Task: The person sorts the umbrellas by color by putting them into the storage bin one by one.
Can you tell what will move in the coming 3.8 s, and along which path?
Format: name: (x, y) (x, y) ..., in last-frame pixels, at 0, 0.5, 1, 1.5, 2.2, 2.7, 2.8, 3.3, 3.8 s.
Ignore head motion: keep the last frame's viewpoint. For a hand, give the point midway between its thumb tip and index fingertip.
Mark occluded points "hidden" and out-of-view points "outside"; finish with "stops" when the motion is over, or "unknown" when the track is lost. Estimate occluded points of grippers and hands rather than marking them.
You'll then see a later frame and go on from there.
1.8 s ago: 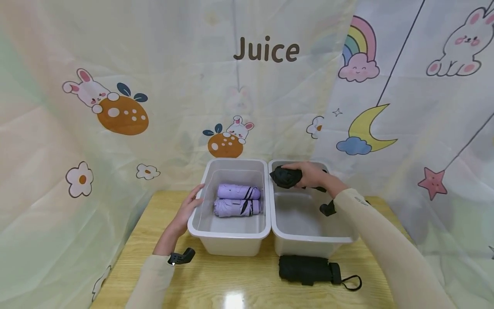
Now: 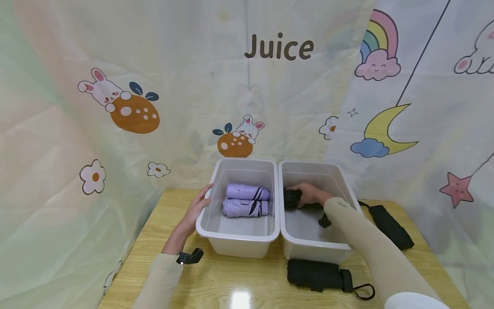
black folded umbrella: (319, 276) (319, 276) (319, 276) (319, 276) (318, 276) (312, 281) stops
right hand: (295, 199) (296, 186) (297, 208) (311, 287) (321, 285) (305, 286) (302, 286) (293, 284) (297, 284)

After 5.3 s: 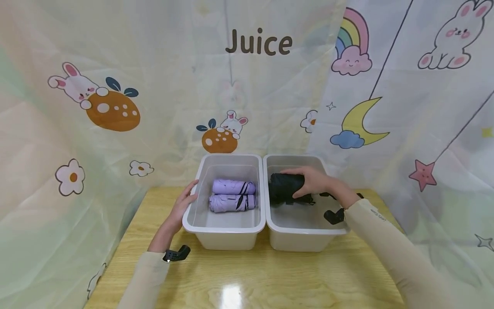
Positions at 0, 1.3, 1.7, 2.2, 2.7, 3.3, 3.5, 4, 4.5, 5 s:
black folded umbrella: (295, 186) (291, 198) (291, 199) (292, 200) stops
right hand: (288, 184) (283, 199) (283, 199) (283, 201) (286, 201) (308, 164) (326, 163) (355, 182) (362, 198) (361, 203)

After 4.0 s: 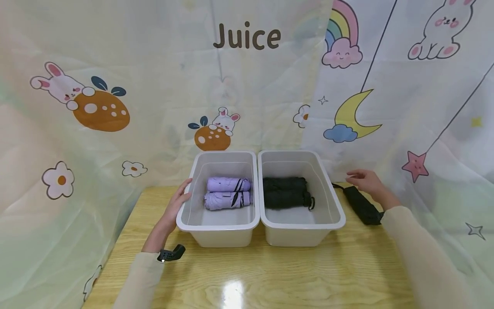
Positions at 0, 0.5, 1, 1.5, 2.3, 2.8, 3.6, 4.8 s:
black folded umbrella: (362, 205) (362, 205) (361, 205) (361, 206) (368, 185) (354, 164) (299, 165) (286, 182)
right hand: (349, 176) (356, 192) (356, 196) (357, 198) (362, 178) (347, 158) (291, 166) (277, 185)

